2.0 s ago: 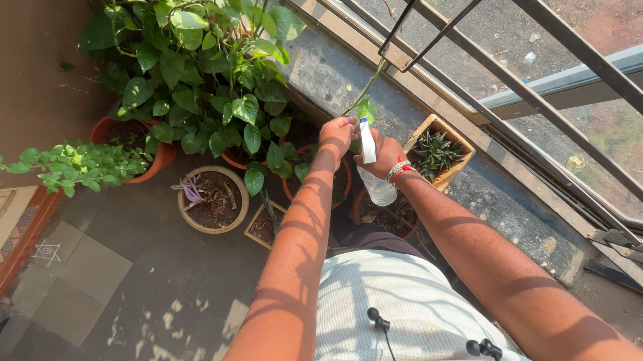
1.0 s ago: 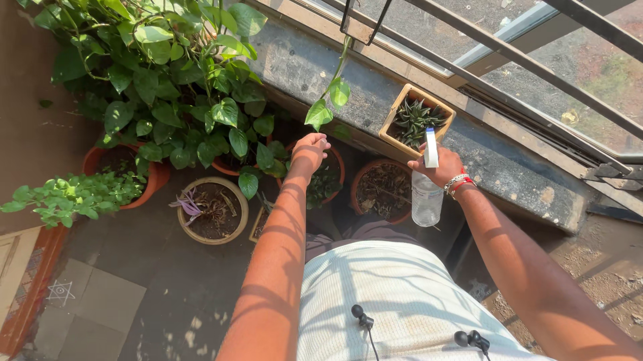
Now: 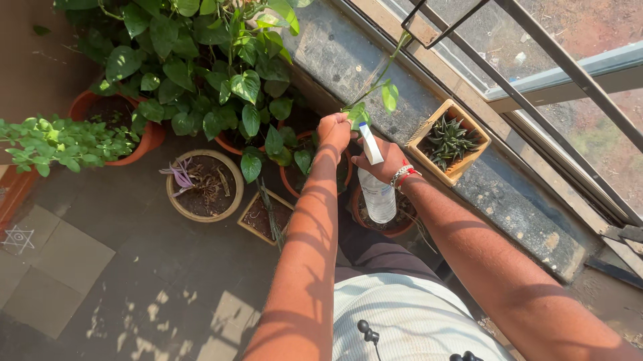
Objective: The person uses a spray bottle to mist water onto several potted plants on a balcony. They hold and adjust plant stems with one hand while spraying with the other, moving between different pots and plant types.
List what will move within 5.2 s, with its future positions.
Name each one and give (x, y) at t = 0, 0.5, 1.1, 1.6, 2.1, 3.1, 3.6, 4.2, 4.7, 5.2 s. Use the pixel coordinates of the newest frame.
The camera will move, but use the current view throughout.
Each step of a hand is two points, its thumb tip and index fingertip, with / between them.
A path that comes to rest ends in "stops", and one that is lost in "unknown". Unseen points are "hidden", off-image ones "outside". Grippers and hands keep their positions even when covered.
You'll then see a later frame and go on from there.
clear spray bottle with white and blue nozzle: (376, 180) (384, 187) (367, 194) (302, 214) (256, 220) (317, 137) (310, 143) (289, 162) stops
short pothos vine tip with two leaves: (374, 92) (376, 101) (359, 85) stops
left hand: (349, 119)/(354, 114) (352, 139)/(358, 130) (229, 215)/(235, 215) (185, 253)/(191, 247) (167, 257)/(170, 253) (255, 0)/(267, 19) (250, 55)/(255, 58) (247, 84)/(258, 82) stops
right hand: (354, 160)/(362, 141) (357, 171)/(356, 150) (347, 187)/(349, 163) (291, 205)/(288, 179) (245, 208)/(247, 183) (302, 133)/(302, 99) (294, 140)/(290, 107) (262, 146)/(272, 131) (263, 145)/(271, 125) (265, 146)/(271, 124)

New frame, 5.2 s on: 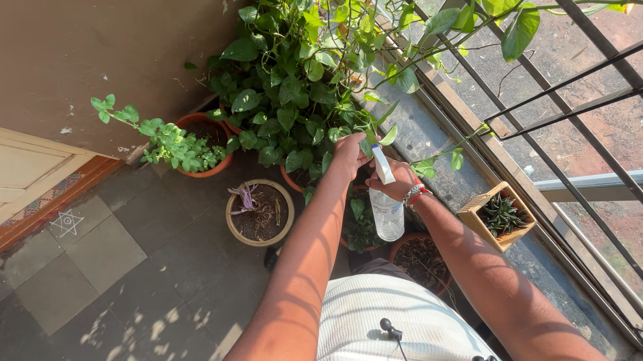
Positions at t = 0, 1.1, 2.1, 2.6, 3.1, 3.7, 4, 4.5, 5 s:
clear spray bottle with white and blue nozzle: (386, 201) (402, 214) (423, 217) (420, 217) (416, 231) (411, 235) (396, 235) (395, 230) (406, 226)
long pothos vine with several pointed leaves: (374, 132) (318, 85) (425, 111) (403, 148) (409, 159) (372, 183) (339, 181) (337, 68) (369, 57)
left hand: (362, 134)/(374, 135) (312, 72)/(321, 73) (423, 119)/(427, 116) (382, 143)/(383, 142) (382, 142)/(385, 127) (351, 180)/(351, 174) (321, 174)/(321, 168) (337, 92)/(339, 89) (367, 84)/(366, 82)
right hand: (368, 186)/(375, 169) (388, 201)/(393, 182) (409, 209)/(416, 194) (406, 212)/(413, 192) (404, 232)/(408, 212) (398, 239)/(402, 222) (387, 241)/(387, 224) (386, 237)/(387, 218) (396, 231)/(398, 211)

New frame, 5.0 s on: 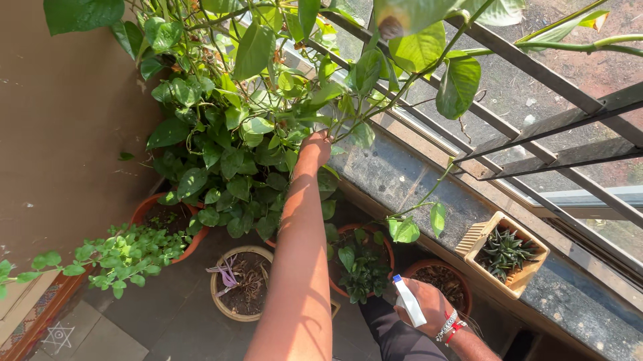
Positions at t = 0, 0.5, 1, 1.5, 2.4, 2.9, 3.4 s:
clear spray bottle with white and blue nozzle: (408, 301) (405, 300) (409, 301) (409, 294) (388, 260) (394, 246) (432, 197)
left hand: (329, 135)/(328, 131) (309, 142)/(308, 143) (311, 139)/(311, 140) (321, 142)/(322, 130) (246, 266)/(255, 271) (269, 244)/(278, 244) (389, 3)/(395, 1)
right hand: (398, 310)/(395, 283) (393, 310)/(392, 281) (397, 309)/(396, 279) (397, 303)/(393, 273) (374, 245)/(379, 215) (375, 219)/(381, 185) (400, 145)/(430, 95)

